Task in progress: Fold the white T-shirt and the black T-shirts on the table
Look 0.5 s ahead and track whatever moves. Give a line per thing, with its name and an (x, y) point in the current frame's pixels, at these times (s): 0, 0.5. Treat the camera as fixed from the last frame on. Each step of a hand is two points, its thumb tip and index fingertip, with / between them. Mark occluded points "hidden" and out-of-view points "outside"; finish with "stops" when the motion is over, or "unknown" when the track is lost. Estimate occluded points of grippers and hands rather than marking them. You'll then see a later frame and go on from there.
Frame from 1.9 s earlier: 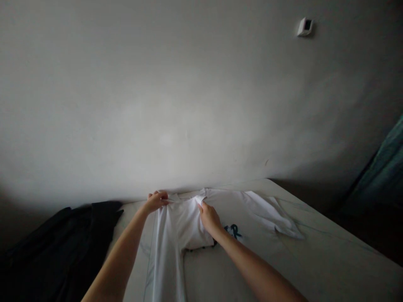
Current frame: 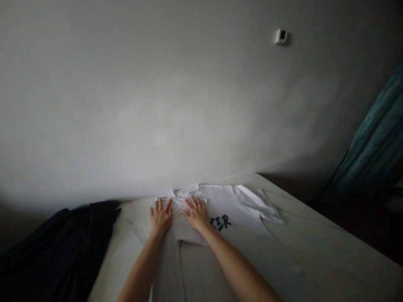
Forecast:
white printed T-shirt: (213, 247) (218, 263)
left hand: (169, 209)/(169, 199) (171, 219)/(168, 210)
right hand: (182, 211)/(185, 200) (190, 236)/(190, 220)

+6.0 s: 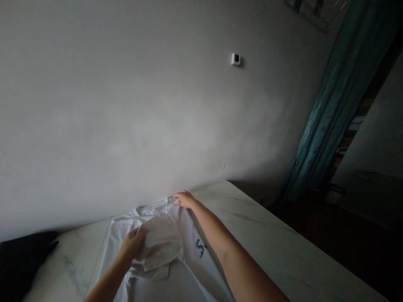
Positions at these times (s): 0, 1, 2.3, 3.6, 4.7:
white printed T-shirt: (164, 270) (164, 294) outside outside outside
left hand: (146, 229)/(147, 233) (163, 234)/(163, 229) outside outside (136, 228)/(134, 225)
right hand: (178, 202)/(173, 200) (197, 262)/(195, 258) outside outside (148, 275)/(149, 270)

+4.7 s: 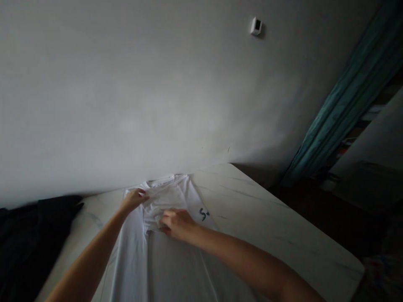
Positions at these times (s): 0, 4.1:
white printed T-shirt: (171, 250) (164, 214)
left hand: (147, 196)/(145, 194) (133, 185)/(133, 186)

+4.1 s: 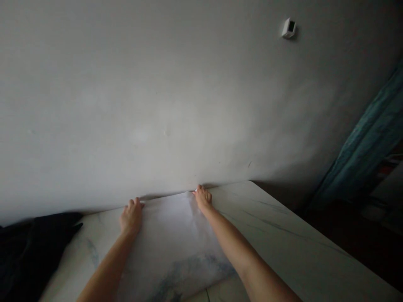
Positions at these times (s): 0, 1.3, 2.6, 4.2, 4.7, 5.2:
white printed T-shirt: (173, 245) (173, 241) outside (263, 237) (239, 215) (245, 213)
left hand: (140, 204)/(140, 204) (163, 292)/(155, 262) unknown

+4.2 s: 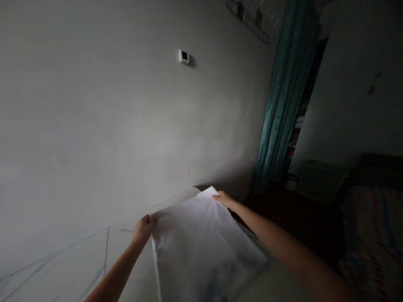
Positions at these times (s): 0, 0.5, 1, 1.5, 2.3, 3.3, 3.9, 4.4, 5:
white printed T-shirt: (200, 247) (186, 226) (188, 224) (193, 222) stops
left hand: (155, 218)/(154, 225) (152, 206)/(149, 211) (178, 223)/(172, 214) (145, 270)/(137, 252) unknown
right hand: (212, 195)/(213, 197) (196, 187)/(199, 186) (186, 210)/(188, 200) (161, 269)/(163, 248) (159, 284)/(160, 260) outside (160, 296)/(157, 273) (109, 282)/(104, 285) outside

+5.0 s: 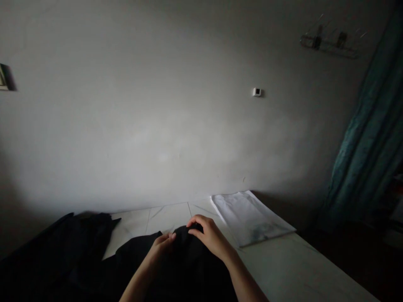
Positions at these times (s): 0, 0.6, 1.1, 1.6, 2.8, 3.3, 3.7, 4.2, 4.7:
black T-shirt: (179, 270) (173, 266) (172, 276) (170, 269) (177, 280) (167, 282) (170, 287) (157, 296) (161, 293)
left hand: (176, 231)/(175, 241) (170, 232)/(171, 226) (161, 229)/(159, 229) (158, 228)/(155, 228) (171, 241)/(166, 242) (173, 240)/(170, 237) (176, 243)/(173, 243) (134, 238)/(136, 238) (145, 230)/(143, 232)
right hand: (190, 230)/(187, 228) (190, 229)/(185, 225) (195, 248)/(188, 238) (199, 212)/(200, 225) (177, 244)/(174, 239) (181, 238)/(178, 240) (179, 244)/(177, 245) (188, 233)/(187, 239) (186, 234)/(185, 236)

